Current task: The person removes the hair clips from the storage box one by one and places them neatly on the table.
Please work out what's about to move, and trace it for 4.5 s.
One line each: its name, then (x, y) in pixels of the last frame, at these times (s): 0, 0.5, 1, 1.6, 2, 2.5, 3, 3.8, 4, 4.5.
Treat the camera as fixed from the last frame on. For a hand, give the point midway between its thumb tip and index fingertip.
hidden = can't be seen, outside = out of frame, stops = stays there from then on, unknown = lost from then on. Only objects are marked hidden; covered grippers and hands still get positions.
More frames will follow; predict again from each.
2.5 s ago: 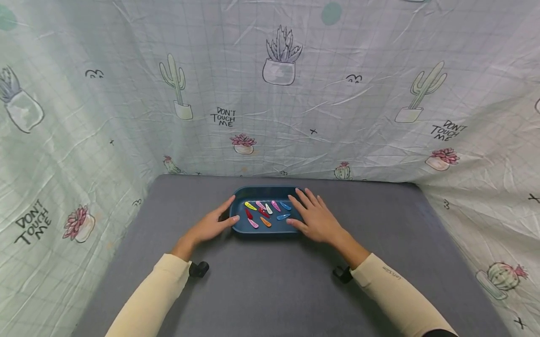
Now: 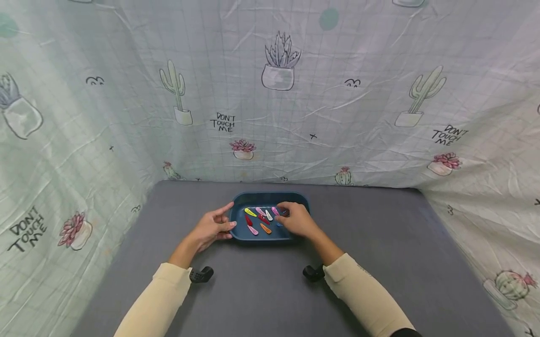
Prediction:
white hair clip: (269, 215) (269, 215) (269, 215) (266, 214) (267, 215) (266, 216) (267, 212) (270, 198) (272, 196) (280, 193)
right hand: (274, 213) (268, 215) (267, 217) (267, 219) (270, 220) (272, 218) (270, 214) (274, 201) (276, 199) (284, 196)

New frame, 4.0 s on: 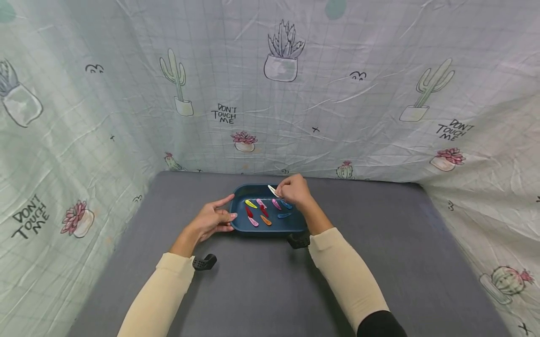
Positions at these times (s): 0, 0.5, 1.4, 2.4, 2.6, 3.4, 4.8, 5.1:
white hair clip: (273, 190) (281, 187) (294, 181) (306, 178) (308, 178) (316, 178) (326, 180) (328, 181)
right hand: (277, 193) (285, 190) (298, 184) (309, 182) (312, 182) (319, 181) (328, 184) (329, 184)

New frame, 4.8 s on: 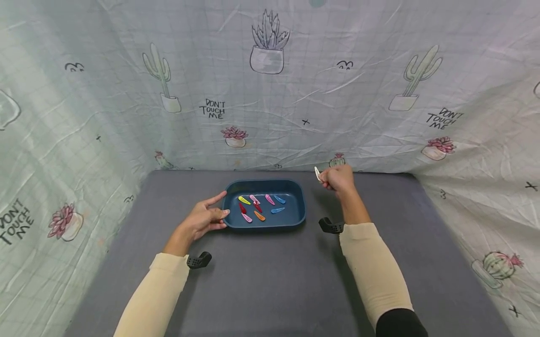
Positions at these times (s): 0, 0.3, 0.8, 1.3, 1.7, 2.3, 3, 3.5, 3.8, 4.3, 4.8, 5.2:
white hair clip: (318, 174) (320, 174) (320, 176) (322, 177) (324, 180) (322, 181) (321, 182) (319, 184) (320, 186) (320, 187) stops
right hand: (320, 178) (321, 177) (322, 178) (324, 180) (325, 183) (324, 184) (322, 186) (320, 186) (320, 187) (320, 189) stops

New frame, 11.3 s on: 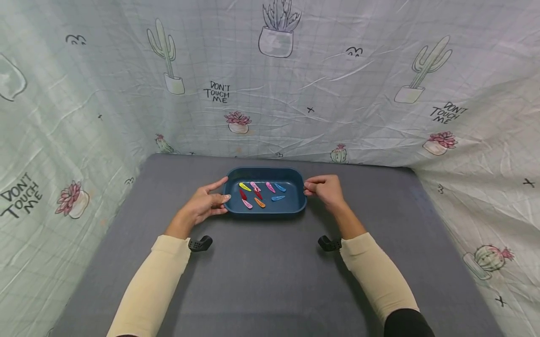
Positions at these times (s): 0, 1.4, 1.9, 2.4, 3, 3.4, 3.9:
right hand: (304, 184) (276, 190) (267, 195) (260, 200) (249, 202) (246, 204) (245, 204)

